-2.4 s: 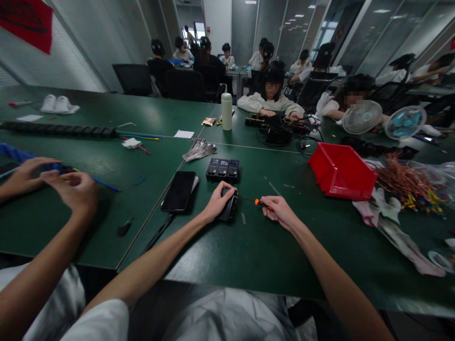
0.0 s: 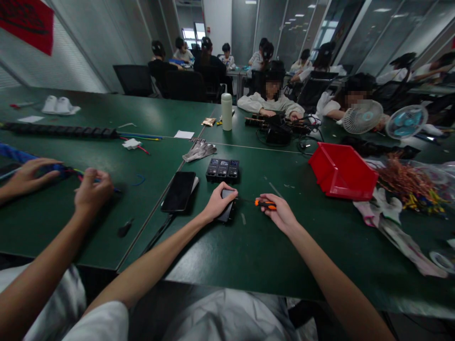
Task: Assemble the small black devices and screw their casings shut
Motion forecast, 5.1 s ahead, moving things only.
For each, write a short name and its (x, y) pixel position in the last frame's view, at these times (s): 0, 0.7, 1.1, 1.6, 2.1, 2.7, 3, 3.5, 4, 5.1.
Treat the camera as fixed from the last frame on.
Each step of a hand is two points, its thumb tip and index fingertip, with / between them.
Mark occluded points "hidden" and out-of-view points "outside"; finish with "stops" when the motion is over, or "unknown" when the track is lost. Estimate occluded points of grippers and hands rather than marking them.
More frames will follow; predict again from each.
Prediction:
small black device: (227, 206) (226, 206) (225, 205) (234, 211) (238, 215) (242, 206) (238, 207) (231, 200) stops
left hand: (237, 192)/(234, 192) (236, 192)/(233, 192) (234, 190)/(233, 192) (239, 194)/(241, 195) (244, 198)/(245, 198) (251, 213)/(247, 194) (248, 208)/(244, 192) (239, 197)/(235, 181) (239, 197)/(235, 182) (233, 194)/(237, 183)
right hand: (267, 195)/(261, 197) (258, 206)/(258, 205) (258, 208)/(258, 205) (254, 201)/(255, 196) (248, 203)/(249, 205) (251, 202)/(252, 206) (255, 199)/(252, 202) (259, 202)/(253, 202) (259, 203)/(251, 198) (257, 203)/(249, 200)

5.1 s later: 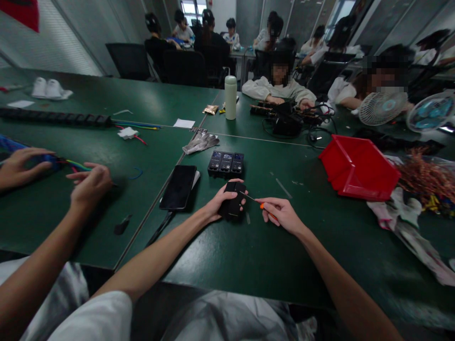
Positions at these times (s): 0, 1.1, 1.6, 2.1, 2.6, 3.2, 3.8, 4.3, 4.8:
left hand: (238, 194)/(243, 181) (244, 199)/(242, 181) (244, 198)/(241, 182) (245, 198)/(242, 182) (241, 190)/(240, 184) (240, 190)/(240, 185) (240, 189)/(241, 184) (238, 187)/(240, 184) (235, 185)/(237, 181)
right hand: (265, 204)/(255, 200) (266, 204)/(256, 201) (266, 206)/(258, 202) (266, 211)/(259, 201) (279, 190)/(270, 195) (267, 203)/(263, 202) (268, 207)/(263, 201) (270, 196)/(268, 200) (265, 202)/(264, 206)

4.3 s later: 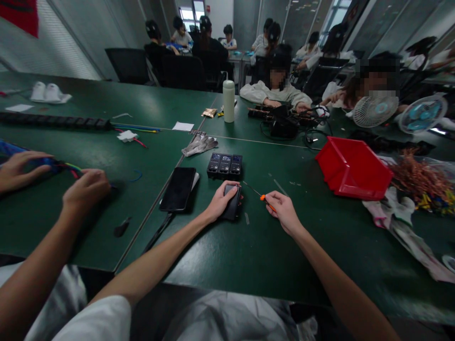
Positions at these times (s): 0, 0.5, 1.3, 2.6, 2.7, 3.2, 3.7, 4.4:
left hand: (237, 187)/(239, 184) (234, 185)/(236, 182) (238, 188)/(238, 183) (243, 197)/(241, 185) (242, 195)/(241, 184) (242, 195)/(238, 186) (242, 196)/(238, 187) (238, 189)/(237, 186)
right hand: (268, 195)/(266, 200) (263, 202)/(262, 205) (265, 201)/(265, 207) (267, 207)/(266, 204) (270, 202)/(267, 202) (271, 197)/(267, 205) (268, 203)/(269, 201) (277, 191)/(272, 202)

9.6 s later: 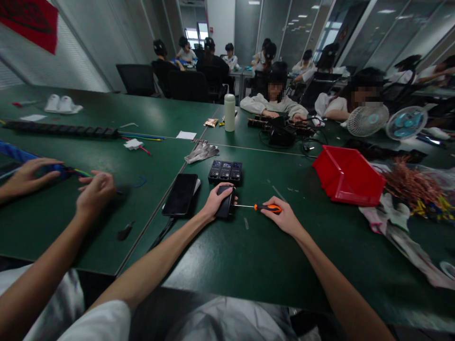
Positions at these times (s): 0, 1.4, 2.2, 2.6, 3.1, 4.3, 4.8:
right hand: (264, 211)/(265, 208) (273, 198)/(264, 206) (266, 204)/(264, 209) (265, 204)/(265, 210) (263, 207)/(264, 209) (268, 201)/(265, 205) (267, 204)/(267, 200)

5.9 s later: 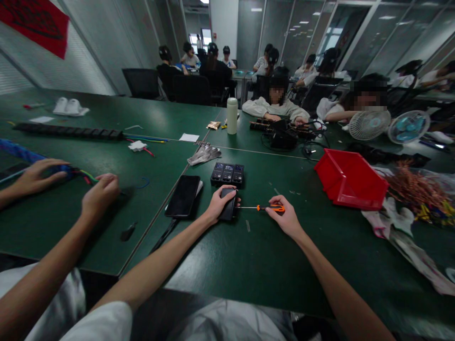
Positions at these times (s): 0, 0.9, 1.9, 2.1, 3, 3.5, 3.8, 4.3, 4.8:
right hand: (268, 208)/(270, 203) (270, 204)/(272, 211) (275, 200)/(271, 205) (270, 205)/(271, 208) (273, 201)/(270, 209) (270, 208)/(269, 208) (269, 209)/(268, 208) (271, 205)/(268, 210) (269, 210)/(268, 208)

